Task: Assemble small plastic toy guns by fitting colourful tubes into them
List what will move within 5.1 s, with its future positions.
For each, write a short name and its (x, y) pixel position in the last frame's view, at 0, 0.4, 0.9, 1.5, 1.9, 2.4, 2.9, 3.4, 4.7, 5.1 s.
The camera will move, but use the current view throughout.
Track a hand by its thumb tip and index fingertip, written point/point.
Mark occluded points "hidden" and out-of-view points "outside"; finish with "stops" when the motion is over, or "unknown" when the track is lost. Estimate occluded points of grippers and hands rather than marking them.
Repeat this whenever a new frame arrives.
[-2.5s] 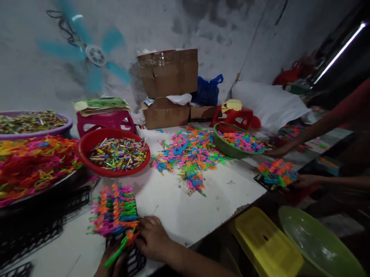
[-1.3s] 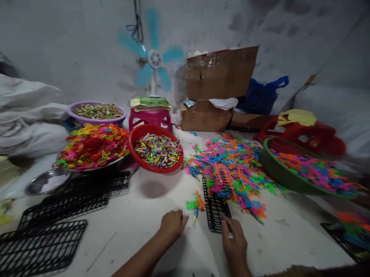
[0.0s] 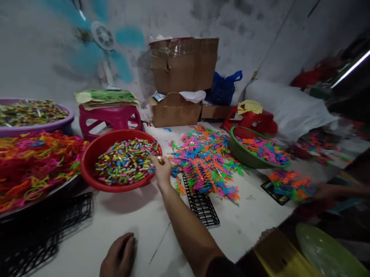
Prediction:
handful of colourful tubes: (158, 161) (142, 233) (133, 235) (115, 251) (132, 247) (131, 244) (133, 237) (128, 234) hidden hidden
left hand: (134, 240)/(133, 236) (145, 244)/(135, 228) (137, 245)/(135, 234) (125, 250)/(127, 246) (139, 252)/(141, 249) (136, 251)/(135, 237) (124, 235)/(130, 228) (137, 235)/(140, 239) unknown
right hand: (154, 157)/(155, 162) (150, 218)/(146, 214) (137, 225)/(135, 223) (143, 225)/(145, 227) (134, 227)/(133, 234) (134, 231)/(136, 235) (133, 241)/(127, 237) (140, 226)/(139, 216) (247, 146)/(243, 142) (248, 144)/(247, 139)

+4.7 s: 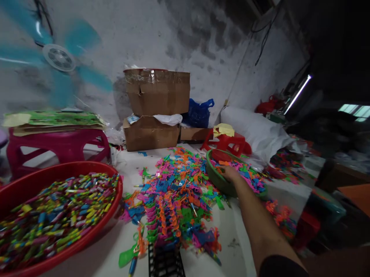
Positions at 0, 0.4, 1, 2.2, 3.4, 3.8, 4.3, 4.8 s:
handful of colourful toy guns: hidden hidden (249, 149) outside outside stops
right hand: (222, 174)/(218, 168) (223, 170)/(222, 165) (249, 146)/(253, 143) outside outside outside outside outside

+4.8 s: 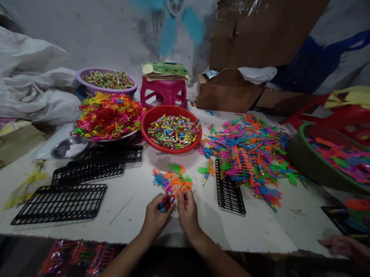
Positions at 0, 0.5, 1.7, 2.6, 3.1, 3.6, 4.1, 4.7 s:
handful of colourful tubes: (164, 204) (159, 191) (160, 191) (171, 202) (159, 189) (153, 182) (164, 191) (165, 194)
handful of colourful toy guns: (172, 178) (172, 178) (172, 178) (172, 178) (172, 169) (168, 177) hidden hidden
orange toy gun: (183, 191) (209, 160) (209, 160) (209, 160) hidden hidden hidden hidden
orange toy gun with green trim: hidden (188, 188) (186, 185) (186, 186) (207, 160) (207, 160) hidden hidden
green and orange toy gun: hidden hidden (176, 166) (176, 166) (176, 166) (176, 166) (182, 188) (182, 188)
left hand: (176, 204)/(174, 201) (169, 188)/(166, 188) (173, 189)/(170, 187) (179, 200)/(180, 197) (167, 186)/(165, 186) (164, 179)/(162, 178) (176, 188)/(172, 187) (175, 190)/(174, 191)
right hand: (178, 193)/(178, 199) (190, 177)/(195, 174) (183, 181)/(183, 185) (183, 186)/(182, 189) (186, 168)/(191, 165) (188, 181)/(187, 183) (181, 181)/(177, 183) (180, 181)/(179, 185)

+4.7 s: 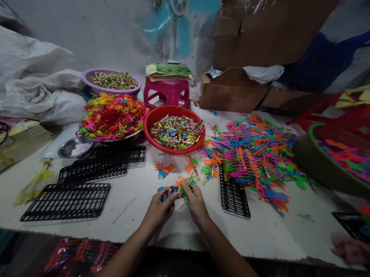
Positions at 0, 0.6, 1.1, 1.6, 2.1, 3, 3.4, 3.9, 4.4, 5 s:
handful of colourful tubes: (168, 195) (167, 197) (155, 197) (162, 197) (165, 203) (168, 203) (168, 201) (154, 192) hidden hidden
green and orange toy gun: (186, 189) (194, 183) (209, 170) hidden hidden hidden hidden hidden hidden hidden
blue and pink toy gun: (161, 189) (161, 189) (168, 192) (181, 184) (177, 188) (177, 187) (177, 189) (195, 174) stops
orange and blue toy guns: (165, 169) (165, 169) (165, 169) (165, 169) (165, 169) (165, 169) (165, 169) (162, 169) (171, 180) (175, 183)
left hand: (179, 191)/(178, 192) (174, 195)/(173, 194) (165, 194)/(163, 195) (173, 191)/(172, 189) (175, 202)/(175, 194) (174, 203)/(175, 192) (172, 199)/(174, 191) (159, 186)/(158, 185) (163, 184)/(167, 184) (170, 190)/(173, 185)
right hand: (184, 182)/(182, 186) (193, 178)/(191, 183) (169, 197)/(174, 194) (180, 184)/(180, 193) (178, 187)/(178, 196) (178, 185)/(181, 197) (178, 185)/(184, 199) (166, 172)/(165, 167) (171, 178)/(172, 181) (175, 180)/(175, 183)

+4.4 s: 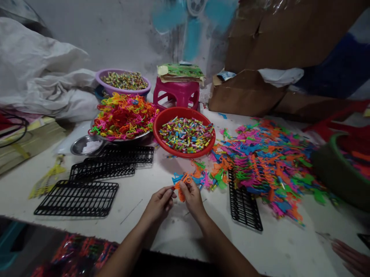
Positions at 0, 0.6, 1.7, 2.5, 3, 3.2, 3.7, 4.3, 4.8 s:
handful of colourful tubes: hidden hidden hidden hidden hidden (156, 188) (164, 194) (174, 195) hidden
orange and blue toy guns: (182, 185) (185, 188) (204, 177) (204, 177) (204, 177) (204, 177) (204, 177) (204, 177) hidden
green toy gun with orange trim: hidden hidden hidden hidden (254, 152) (179, 189) (179, 183) (184, 186) (213, 178)
left hand: (174, 189)/(176, 188) (180, 195)/(182, 190) unknown
right hand: (181, 182)/(181, 186) (185, 184)/(184, 187) outside outside (268, 160)/(264, 160) (188, 188)/(185, 186) (176, 186)/(180, 190) (186, 191)/(186, 199) (209, 180)/(209, 184)

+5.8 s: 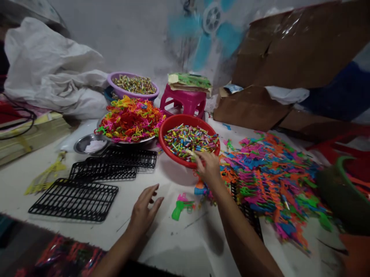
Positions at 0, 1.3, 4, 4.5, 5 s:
left hand: (164, 199)/(163, 188) (180, 209)/(181, 200) (205, 166)/(206, 160) (194, 159)/(197, 151) (189, 142)/(192, 135)
right hand: (191, 161)/(189, 158) (185, 196)/(185, 203) unknown

